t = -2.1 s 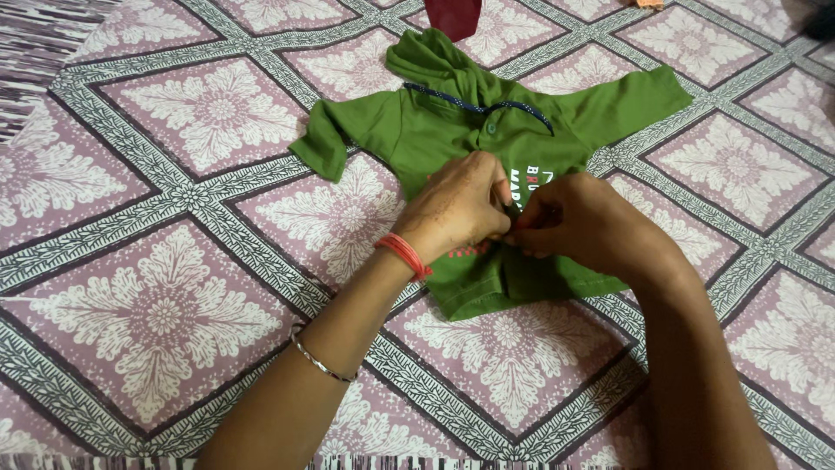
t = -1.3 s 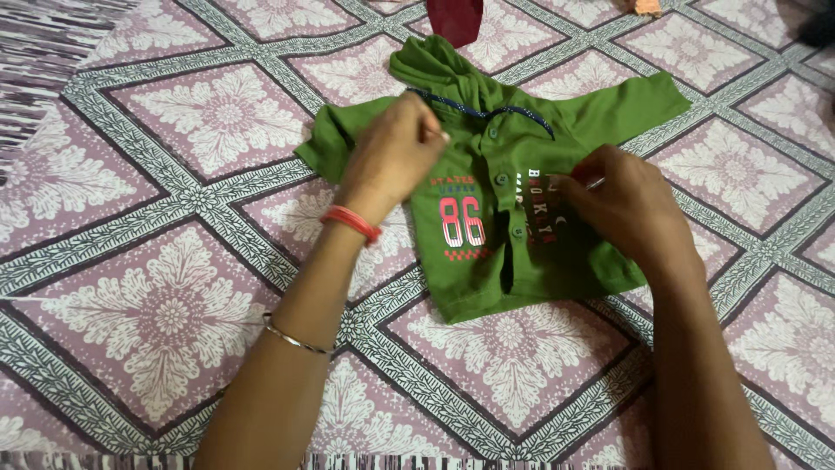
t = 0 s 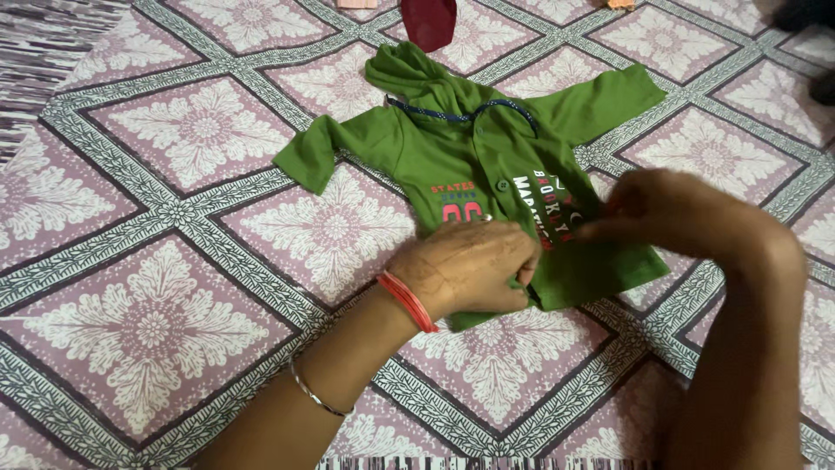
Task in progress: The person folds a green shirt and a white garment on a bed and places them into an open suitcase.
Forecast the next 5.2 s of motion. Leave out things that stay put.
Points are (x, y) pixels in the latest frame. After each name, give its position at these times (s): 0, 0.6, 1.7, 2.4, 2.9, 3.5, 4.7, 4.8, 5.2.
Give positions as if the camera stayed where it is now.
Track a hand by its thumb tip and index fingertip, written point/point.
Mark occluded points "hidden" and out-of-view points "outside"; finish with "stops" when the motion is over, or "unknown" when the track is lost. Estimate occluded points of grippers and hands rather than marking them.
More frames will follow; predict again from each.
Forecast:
green hooded baby shirt: (502, 193) (500, 193) (496, 193) (498, 195) (507, 192) (501, 196) (558, 93) (638, 69) (527, 146)
left hand: (521, 301)/(514, 277) (522, 297)/(527, 298) (394, 128)/(390, 121) (309, 165)/(272, 162) (288, 113)/(269, 130) (390, 105)/(379, 98) outside outside (419, 47)/(431, 25)
right hand: (593, 241)/(614, 225) (579, 249)/(578, 248) (529, 190)/(527, 189) (559, 185)/(585, 169) (586, 163)/(610, 172) (574, 103)/(578, 101) outside outside (536, 259)/(505, 239)

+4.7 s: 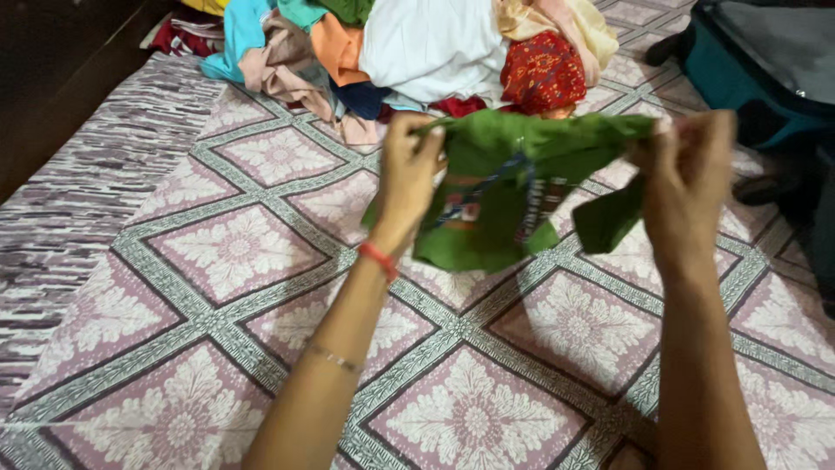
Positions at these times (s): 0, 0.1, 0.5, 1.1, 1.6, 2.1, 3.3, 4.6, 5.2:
green hooded baby shirt: (502, 185) (553, 168) (491, 223) (435, 254) (428, 261) (431, 263) (428, 260) (424, 245) (423, 242)
left hand: (439, 127)/(436, 126) (480, 92)/(473, 92) (404, 154)/(412, 139) (357, 198)/(345, 183) (374, 221)/(362, 200) (418, 296)/(390, 235) (348, 350)/(348, 324) (338, 275)/(341, 268) (343, 263)/(341, 266)
right hand: (668, 117)/(676, 131) (735, 105)/(736, 119) (502, 310)/(478, 296) (413, 262)/(437, 261) (497, 249)/(532, 242) (501, 267)/(523, 262) (540, 320)/(536, 306) (509, 231)/(511, 238) (508, 235)/(517, 251)

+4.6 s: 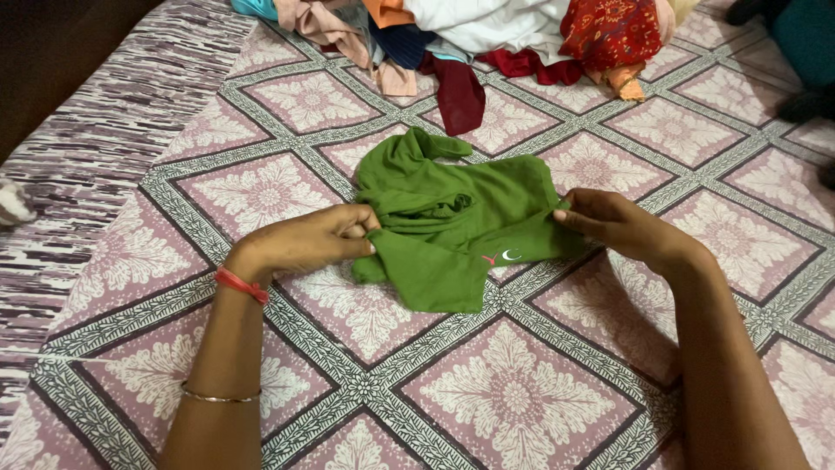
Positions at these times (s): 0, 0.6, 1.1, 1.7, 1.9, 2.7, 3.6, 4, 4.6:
left hand: (371, 250)/(374, 243) (377, 238)/(374, 241) (381, 243)/(373, 247) (386, 240)/(376, 231) (386, 239)/(368, 236) (371, 278)/(360, 259) (392, 229)/(368, 222) (395, 207)/(373, 215) (454, 262)/(466, 225)
right hand: (561, 215)/(558, 223) (557, 219)/(564, 237) (475, 264)/(487, 251) (505, 158)/(514, 151) (457, 138)/(474, 108) (585, 260)/(591, 269) (498, 243)/(495, 238) (459, 267)/(454, 249) (493, 200)/(481, 221)

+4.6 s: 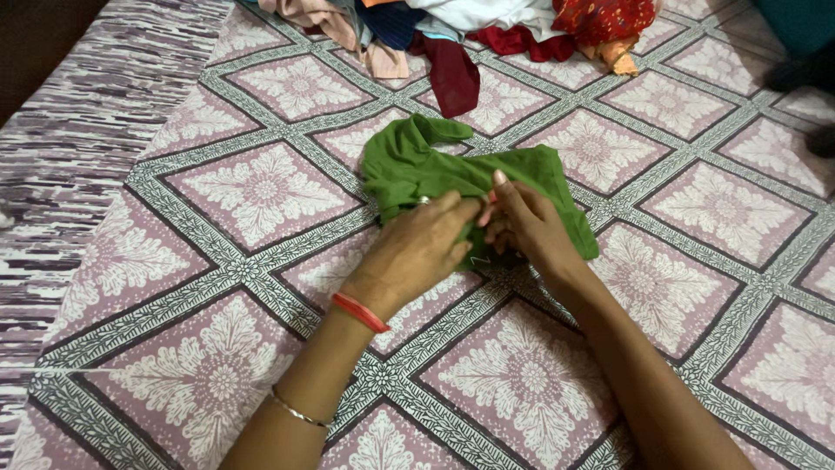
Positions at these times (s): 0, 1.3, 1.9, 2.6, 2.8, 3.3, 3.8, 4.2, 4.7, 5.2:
green hooded baby shirt: (470, 202) (474, 203) (470, 212) (473, 212) (470, 214) (473, 215) (468, 218) (472, 218) stops
left hand: (464, 249)/(474, 211) (409, 248)/(414, 251) (431, 231)/(423, 231) (425, 218)/(409, 219) (425, 221)/(408, 182) (352, 145)/(363, 146) (342, 139)/(349, 137) (329, 135)/(348, 138) (316, 134)/(335, 145) (300, 134)/(311, 131)
right hand: (501, 184)/(487, 206) (526, 195)/(525, 194) (533, 220)/(535, 222) (533, 210)/(534, 208) (540, 224)/(529, 225) (507, 346)/(487, 358) (467, 275)/(456, 288) (468, 251)/(462, 261) (413, 230)/(416, 186) (362, 217)/(390, 160)

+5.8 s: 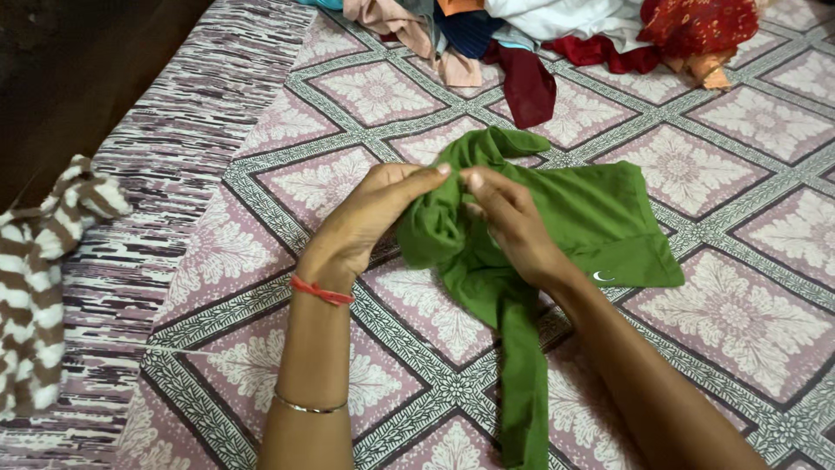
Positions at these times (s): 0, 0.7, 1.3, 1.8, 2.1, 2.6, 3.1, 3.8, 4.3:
left hand: (442, 168)/(454, 197) (348, 117)/(370, 133) (401, 242)/(366, 186) (360, 167)/(353, 165) (363, 199)/(353, 182) (371, 174)/(349, 156) (357, 151)/(342, 137) (347, 162)/(341, 132) (348, 148)/(340, 136)
right hand: (478, 183)/(454, 182) (482, 178)/(473, 170) (511, 166)/(488, 183) (438, 218)/(443, 204) (441, 215)/(446, 198) (448, 206)/(453, 200) (469, 189)/(471, 188) (465, 188)/(470, 183) (473, 183)/(474, 167)

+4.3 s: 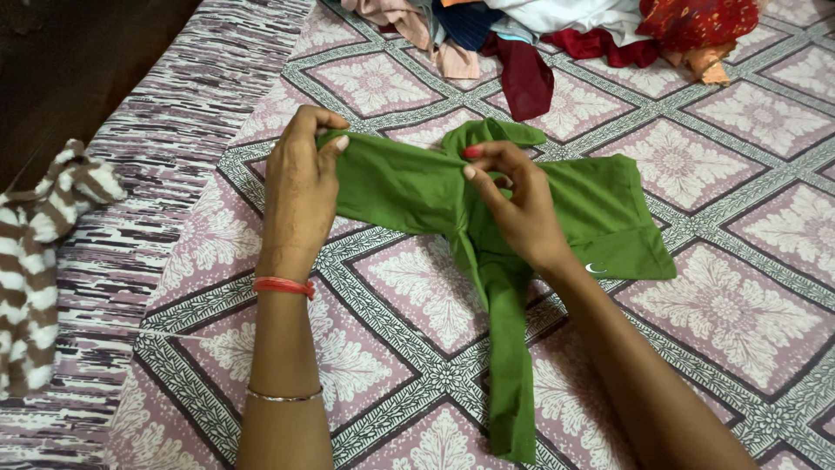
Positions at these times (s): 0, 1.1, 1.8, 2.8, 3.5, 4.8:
left hand: (342, 138)/(335, 126) (502, 159)/(521, 147) (439, 181)/(443, 176) (452, 218)/(471, 206) (441, 265)/(430, 251) (429, 250)/(406, 260)
right hand: (469, 173)/(470, 157) (493, 224)/(475, 187) (510, 185)/(512, 195) (505, 245)/(473, 202) (495, 211)/(481, 212) (534, 209)/(508, 211)

